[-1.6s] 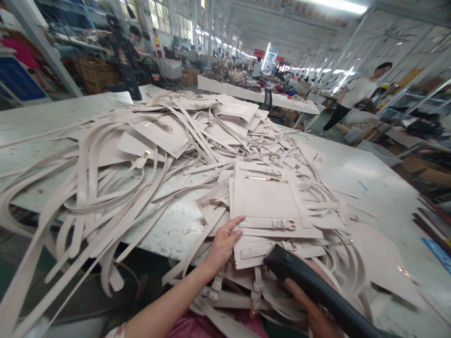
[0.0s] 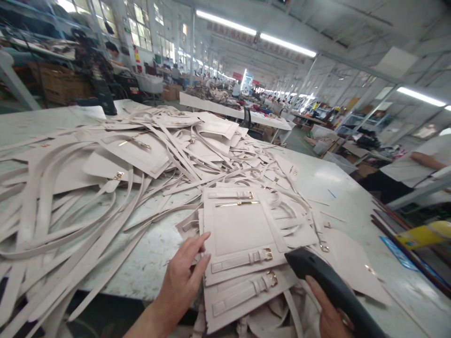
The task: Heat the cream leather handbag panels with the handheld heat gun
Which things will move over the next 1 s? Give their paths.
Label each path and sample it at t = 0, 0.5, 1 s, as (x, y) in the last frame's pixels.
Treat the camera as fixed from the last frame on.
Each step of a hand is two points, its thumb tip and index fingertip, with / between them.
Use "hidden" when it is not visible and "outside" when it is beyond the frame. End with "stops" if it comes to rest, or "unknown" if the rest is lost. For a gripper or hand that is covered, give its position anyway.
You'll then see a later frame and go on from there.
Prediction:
left hand: (208, 255)/(211, 234) (239, 261)/(247, 243) (249, 282)/(249, 249)

